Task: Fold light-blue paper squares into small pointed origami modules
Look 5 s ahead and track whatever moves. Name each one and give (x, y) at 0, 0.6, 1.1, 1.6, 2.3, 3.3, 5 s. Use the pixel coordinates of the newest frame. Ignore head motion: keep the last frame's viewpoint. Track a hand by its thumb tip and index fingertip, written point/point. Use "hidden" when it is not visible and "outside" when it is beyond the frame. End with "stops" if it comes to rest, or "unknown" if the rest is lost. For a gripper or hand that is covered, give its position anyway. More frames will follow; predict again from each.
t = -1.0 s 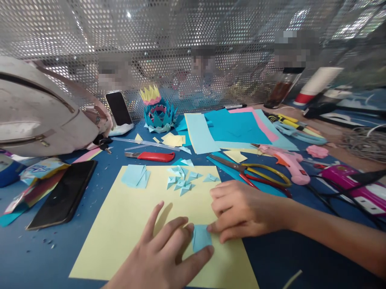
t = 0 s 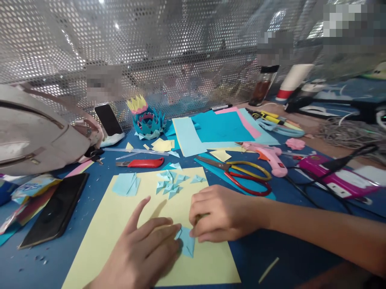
light-blue origami paper piece: (186, 242) (188, 236) (188, 233) (188, 235) (189, 238) stops
left hand: (175, 243)/(181, 247) (176, 229)/(181, 237) (183, 256)/(187, 242) (178, 242)/(184, 247) (179, 227)/(183, 223) (181, 234)/(184, 241) (181, 251)/(187, 253)
right hand: (198, 242)/(194, 237) (200, 256)/(195, 249) (193, 228)/(186, 225) (186, 236)/(191, 226) (189, 233)/(194, 223) (196, 237)/(193, 237) (203, 249)/(197, 233)

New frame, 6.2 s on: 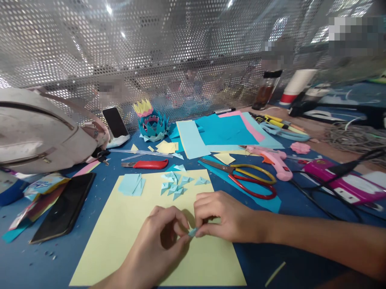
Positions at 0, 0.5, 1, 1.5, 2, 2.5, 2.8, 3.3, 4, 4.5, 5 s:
light-blue origami paper piece: (192, 233) (194, 229) (198, 245) (195, 242) (194, 243) (193, 241) (193, 241) (194, 242) (195, 242) (195, 242) (194, 238)
left hand: (182, 230)/(186, 231) (179, 223)/(183, 231) (187, 239)/(190, 249) (186, 257)/(197, 251) (184, 256)/(196, 252) (184, 254)/(195, 251) (181, 252)/(194, 248) (185, 251)/(191, 251) (184, 245)/(192, 243) (184, 252)/(190, 245) (181, 247)/(188, 245)
right hand: (191, 237)/(202, 235) (191, 227)/(194, 229) (197, 256)/(202, 244) (197, 259)/(199, 240) (193, 239)/(199, 237) (199, 241)/(204, 242) (195, 244)/(202, 242) (198, 236)/(201, 237) (200, 234)/(199, 234) (197, 242)/(196, 242) (201, 248)/(196, 243)

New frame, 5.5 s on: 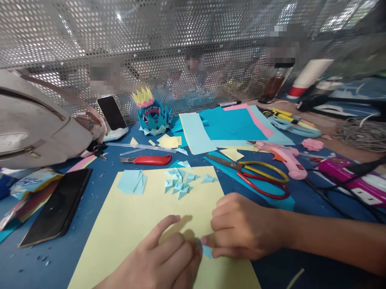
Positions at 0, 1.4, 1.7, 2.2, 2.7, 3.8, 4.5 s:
light-blue origami paper piece: (206, 249) (201, 251) (203, 221) (193, 165) hidden hidden hidden
left hand: (193, 257)/(200, 254) (173, 246)/(193, 253) (160, 237)/(186, 245) (145, 186)/(150, 173) (146, 184)/(146, 171) (158, 189)/(156, 182) (162, 189)/(160, 183)
right hand: (214, 257)/(211, 244) (207, 260)/(201, 244) (198, 225)/(202, 221) (194, 168)/(193, 161) (196, 169)/(194, 169) (190, 212)/(185, 205) (198, 217)/(188, 215)

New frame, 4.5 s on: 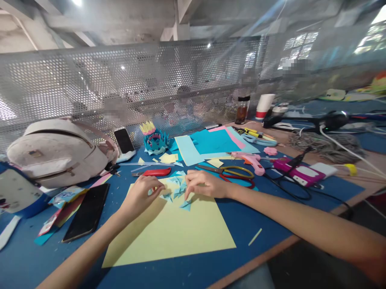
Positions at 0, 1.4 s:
left hand: (166, 188)/(164, 186) (168, 190)/(175, 190)
right hand: (187, 192)/(184, 201) (185, 183)/(173, 180)

